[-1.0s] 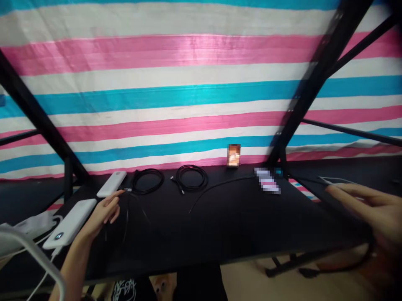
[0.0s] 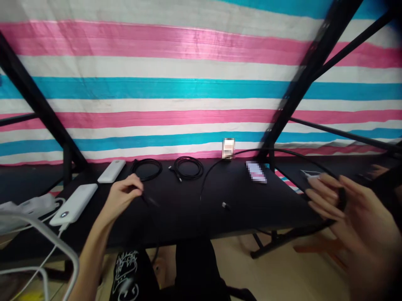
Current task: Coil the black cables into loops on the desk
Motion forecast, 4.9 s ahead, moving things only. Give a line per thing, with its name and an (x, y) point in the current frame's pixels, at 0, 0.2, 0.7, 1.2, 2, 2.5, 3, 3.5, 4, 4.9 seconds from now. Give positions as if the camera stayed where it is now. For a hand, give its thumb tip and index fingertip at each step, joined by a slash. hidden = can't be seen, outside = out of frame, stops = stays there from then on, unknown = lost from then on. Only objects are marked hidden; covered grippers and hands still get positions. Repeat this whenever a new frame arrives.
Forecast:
black cable: (217, 188) (203, 189) (174, 219) (180, 215) (187, 206) (163, 188) (156, 193) (158, 179) (183, 191) (172, 164)
left hand: (145, 189)/(137, 193) (177, 188)/(169, 189) (161, 194)/(139, 170) (146, 179)/(140, 204) (170, 201)/(156, 175) (117, 166)/(122, 193) (118, 178)/(112, 201) (135, 185)/(118, 175) (156, 161)/(147, 181) (162, 173)/(157, 172)
right hand: (329, 172)/(336, 193) (258, 171)/(254, 175) (193, 194)/(184, 186) (189, 193)/(193, 177) (191, 172)/(194, 174) (200, 168)/(217, 180) (224, 156)/(191, 169) (185, 162)/(181, 167) (179, 167)/(196, 175) (185, 151)/(196, 160)

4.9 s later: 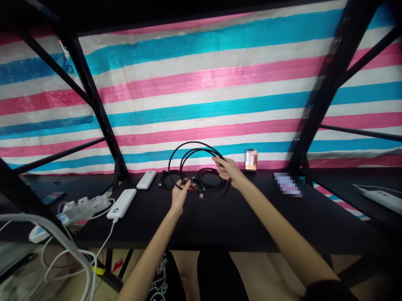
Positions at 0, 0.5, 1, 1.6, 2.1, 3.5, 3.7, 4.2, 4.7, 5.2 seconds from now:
black cable: (199, 170) (202, 174) (195, 178) (205, 161) (200, 168) (217, 187) (213, 187) (211, 170) (212, 177) (212, 179)
left hand: (190, 178)/(186, 178) (186, 153)/(181, 167) (192, 163)/(184, 171) (190, 165)/(193, 176) (187, 165)/(186, 181) (205, 174)/(202, 178) (198, 174)/(198, 176) (203, 166)/(199, 165) (206, 173)/(200, 166) (188, 186)/(185, 187)
right hand: (209, 158)/(219, 166) (207, 160)/(211, 164) (216, 167)/(224, 141) (227, 147)/(229, 166) (214, 174)/(219, 160) (233, 175)/(244, 186) (226, 175)/(233, 183) (222, 166)/(222, 167) (223, 171)/(222, 168) (231, 172)/(229, 171)

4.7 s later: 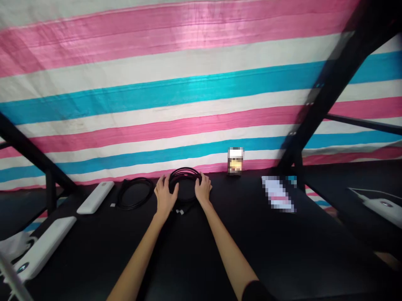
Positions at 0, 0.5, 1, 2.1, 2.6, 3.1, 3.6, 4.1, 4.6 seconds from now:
black cable: (135, 193) (138, 197) (148, 251) (139, 247) (161, 221) (160, 206) (149, 202) (120, 250) (126, 264)
left hand: (175, 184)/(168, 174) (151, 204)/(148, 204) (136, 289)/(150, 253) unknown
right hand: (199, 178)/(199, 172) (208, 181)/(206, 178) (110, 270)/(111, 263) unknown

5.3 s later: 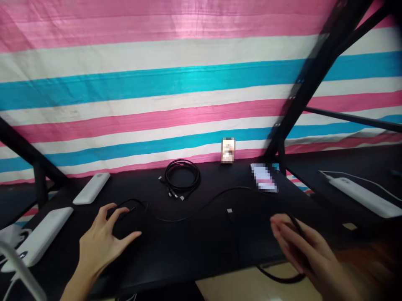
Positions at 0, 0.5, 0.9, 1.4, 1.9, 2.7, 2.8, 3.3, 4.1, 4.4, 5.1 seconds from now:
black cable: (198, 213) (198, 201) (185, 211) (158, 246) outside (180, 294) (177, 295) (213, 250) (216, 222) (202, 240) (128, 249)
left hand: (136, 226)/(126, 212) (121, 206)/(127, 221) (89, 220)/(103, 223) (65, 277)/(93, 269) outside outside/(130, 247) outside/(136, 238) (174, 245)/(171, 251) (210, 222)/(211, 218) (189, 214)/(192, 215) (57, 235)/(75, 236)
right hand: (278, 224)/(270, 220) (279, 215)/(270, 221) (297, 217)/(291, 227) (234, 256)/(220, 235) (124, 279)/(123, 248) (213, 278)/(204, 250) (212, 281)/(201, 253) (265, 240)/(245, 229) (217, 242)/(202, 215) (205, 250)/(191, 234) (223, 200)/(219, 195)

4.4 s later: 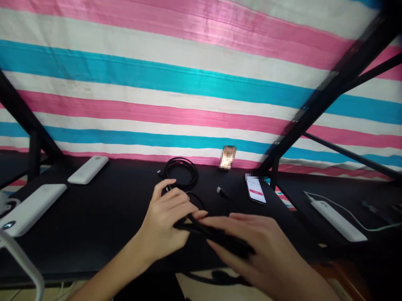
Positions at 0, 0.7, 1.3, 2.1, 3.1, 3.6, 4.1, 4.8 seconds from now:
black cable: (207, 234) (135, 236) outside (75, 280) outside (173, 235) (189, 216) (193, 182)
left hand: (196, 210)/(199, 211) (72, 209)/(86, 212) unknown
right hand: (210, 243)/(198, 228) (235, 202)/(227, 197) (137, 291)/(116, 289) (110, 273)/(141, 270) (162, 299)/outside (202, 257)/(207, 278) (202, 222)/(200, 236) (210, 185)/(217, 196)

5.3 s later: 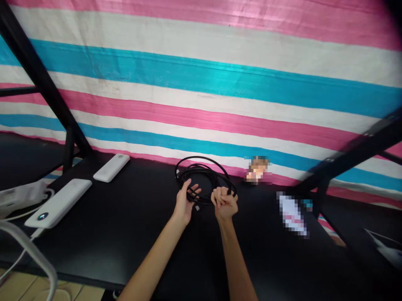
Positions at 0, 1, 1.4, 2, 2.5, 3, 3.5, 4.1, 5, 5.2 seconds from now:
black cable: (198, 181) (198, 181) (198, 181) (198, 181) (198, 181) (191, 183) (176, 181) (143, 176) stops
black cable: (205, 180) (199, 184) (199, 186) (198, 185) (198, 184) (193, 185) (178, 183) (146, 176) (134, 152) (117, 136)
black cable: (196, 181) (196, 181) (196, 181) (196, 181) (196, 181) (190, 182) (175, 181) (142, 176) stops
left hand: (190, 179)/(189, 185) (183, 182)/(179, 172) (172, 190)/(171, 184) (187, 199)/(190, 187) (174, 187)/(174, 178) (185, 204)/(190, 192) (184, 203)/(185, 191) (150, 192)/(149, 185) (132, 151)/(130, 147) (103, 130)/(107, 127)
right hand: (221, 194)/(226, 203) (212, 185)/(217, 179) (226, 188)/(225, 183) (215, 185)/(217, 179) (220, 189)/(218, 188) (206, 190)/(213, 187) (200, 192)/(197, 191) (204, 191)/(199, 192) stops

